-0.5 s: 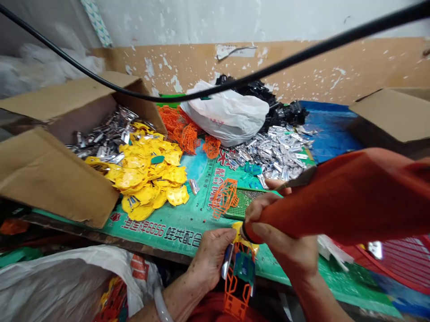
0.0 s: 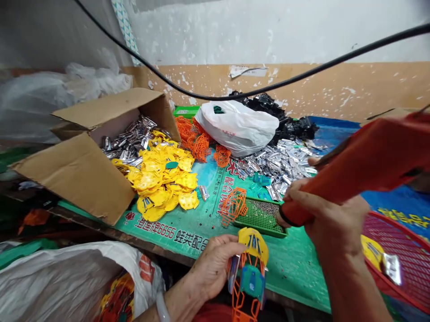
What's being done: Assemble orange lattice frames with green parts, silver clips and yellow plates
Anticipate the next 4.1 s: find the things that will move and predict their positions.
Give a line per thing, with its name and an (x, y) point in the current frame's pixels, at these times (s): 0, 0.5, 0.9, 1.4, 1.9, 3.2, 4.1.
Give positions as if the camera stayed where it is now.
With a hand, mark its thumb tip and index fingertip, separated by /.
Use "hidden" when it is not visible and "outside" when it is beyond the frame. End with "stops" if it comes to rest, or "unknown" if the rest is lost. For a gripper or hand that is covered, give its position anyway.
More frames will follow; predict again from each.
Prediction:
orange electric screwdriver: (347, 158) (346, 124) (297, 127) stops
assembled toy shell with yellow plate: (249, 276) (224, 252) (216, 249) (212, 250) (210, 231) (203, 228) outside
left hand: (248, 246)/(246, 246) (216, 228)/(219, 226) (202, 221)/(210, 215) (198, 219)/(205, 212) (196, 232)/(208, 224) (186, 228)/(187, 227) outside

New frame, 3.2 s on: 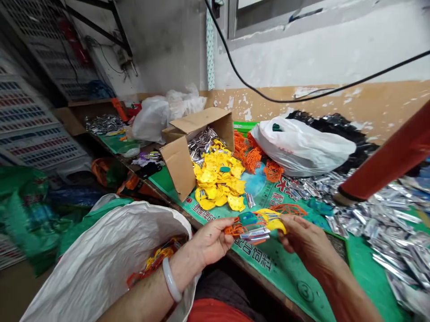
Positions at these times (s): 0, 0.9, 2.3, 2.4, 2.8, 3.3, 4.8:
assembled toy shell with yellow plate: (255, 225) (141, 281) hidden hidden hidden hidden hidden
orange lattice frame: (289, 210) (289, 210) (290, 200) (286, 204) (239, 208) (246, 224) (271, 238)
left hand: (240, 220)/(241, 219) (137, 291)/(126, 297) (272, 222)/(271, 215) (270, 217)/(273, 208) (232, 208)/(234, 199) (241, 220)/(241, 213) (280, 237)/(277, 234)
right hand: (281, 216)/(281, 225) (176, 251)/(177, 252) (297, 198)/(291, 190) (302, 200)/(291, 194) (257, 213)/(249, 204) (252, 207)/(253, 200) (289, 232)/(287, 219)

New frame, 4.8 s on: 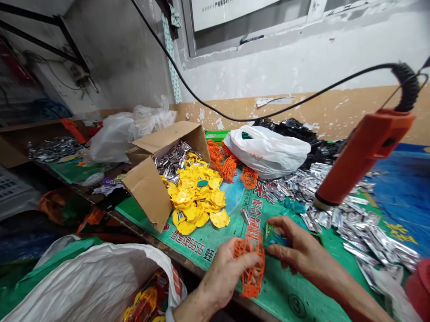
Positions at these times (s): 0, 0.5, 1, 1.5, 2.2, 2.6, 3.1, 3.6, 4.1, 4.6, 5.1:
orange electric screwdriver: (361, 154) (361, 154) (361, 154) (361, 154) (361, 154) (361, 154) (361, 154) (361, 154) (361, 154) (361, 154) (368, 160)
orange lattice frame: (250, 261) (254, 262) (255, 251) (256, 250) (263, 252) (264, 253) (260, 253) (259, 255) (262, 259) (266, 259) (286, 281)
green plastic part: (275, 235) (260, 251) (265, 256) (266, 258) (270, 260) (271, 263) (267, 263) (266, 267) (265, 267) (267, 268) (283, 283)
left hand: (259, 255)/(257, 251) (259, 251)/(258, 243) (260, 244)/(261, 245) (261, 248)/(262, 243) (265, 251)/(269, 241) (262, 251)/(265, 246) (269, 263)/(267, 245) (273, 269)/(271, 253) (271, 267)/(271, 255) (274, 267)/(272, 254) (292, 287)/(291, 275)
right hand: (267, 246)/(265, 230) (263, 257)/(252, 243) (256, 263)/(253, 248) (268, 270)/(261, 247) (264, 270)/(267, 247) (267, 274)/(265, 255) (265, 271)/(260, 252) (263, 276)/(259, 259) (264, 276)/(268, 260) (272, 284)/(268, 267) (337, 175)/(349, 150)

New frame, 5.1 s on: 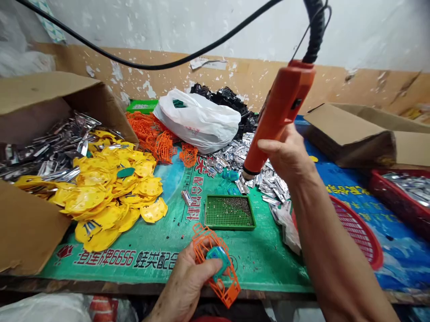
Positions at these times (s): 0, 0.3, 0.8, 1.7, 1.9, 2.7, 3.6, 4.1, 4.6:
orange electric screwdriver: (279, 116) (267, 128) (283, 155) (277, 164) (278, 165) (290, 174) (259, 219) (267, 221) (307, 169)
orange lattice frame: (216, 265) (219, 259) (221, 257) (219, 259) (220, 259) (219, 259) (216, 258) (217, 265) (221, 258)
left hand: (224, 262)/(224, 248) (225, 257)/(228, 246) (228, 254)/(231, 245) (224, 253)/(226, 242) (224, 253)/(226, 243) (224, 256)/(226, 242) (228, 254)/(227, 247) (234, 264)/(234, 254) (229, 260)/(232, 254)
right hand: (255, 142)/(264, 115) (236, 151)/(241, 134) (242, 173)/(254, 163) (240, 179)/(249, 171) (239, 179)/(250, 169) (258, 181)/(270, 160) (232, 230)/(252, 189) (243, 239)/(240, 197) (259, 181)/(268, 166)

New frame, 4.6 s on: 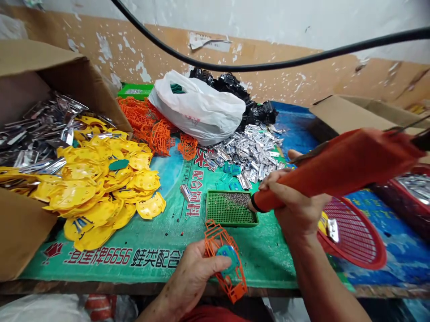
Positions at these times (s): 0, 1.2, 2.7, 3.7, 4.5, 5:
orange electric screwdriver: (333, 168) (304, 170) (331, 113) (298, 98) (292, 153) (289, 161)
green plastic part: (226, 258) (223, 250) stops
left hand: (233, 262)/(236, 255) (227, 254)/(226, 243) (222, 251)/(220, 233) (223, 252)/(222, 234) (223, 251)/(218, 239) (223, 250)/(220, 238)
right hand: (270, 180)/(280, 163) (256, 181)/(267, 167) (244, 191)/(255, 182) (259, 187)/(284, 137) (247, 170)/(255, 174) (245, 174)/(251, 179)

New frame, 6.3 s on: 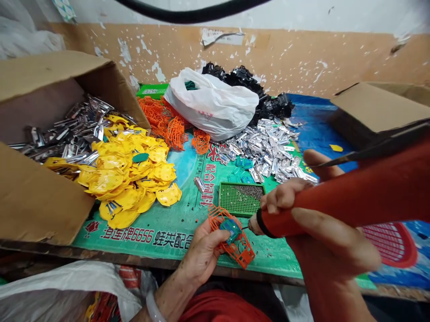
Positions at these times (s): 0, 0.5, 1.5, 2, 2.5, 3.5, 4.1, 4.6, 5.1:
orange electric screwdriver: (353, 192) (352, 198) (384, 209) (333, 151) (304, 152) (347, 204) (350, 210) stops
left hand: (233, 232)/(232, 218) (232, 233)/(232, 220) (235, 232)/(234, 222) (237, 231)/(232, 224) (237, 230)/(232, 225) (232, 224)/(232, 220) (231, 223)/(233, 220) (232, 223)/(234, 220) (224, 223)/(230, 215)
right hand: (289, 205)/(311, 154) (277, 213)/(298, 163) (283, 229)/(296, 182) (270, 168)/(277, 167) (256, 168)/(262, 169) (309, 222)/(314, 159) (309, 235)/(309, 173) (311, 233)/(311, 171) (319, 237)/(313, 166)

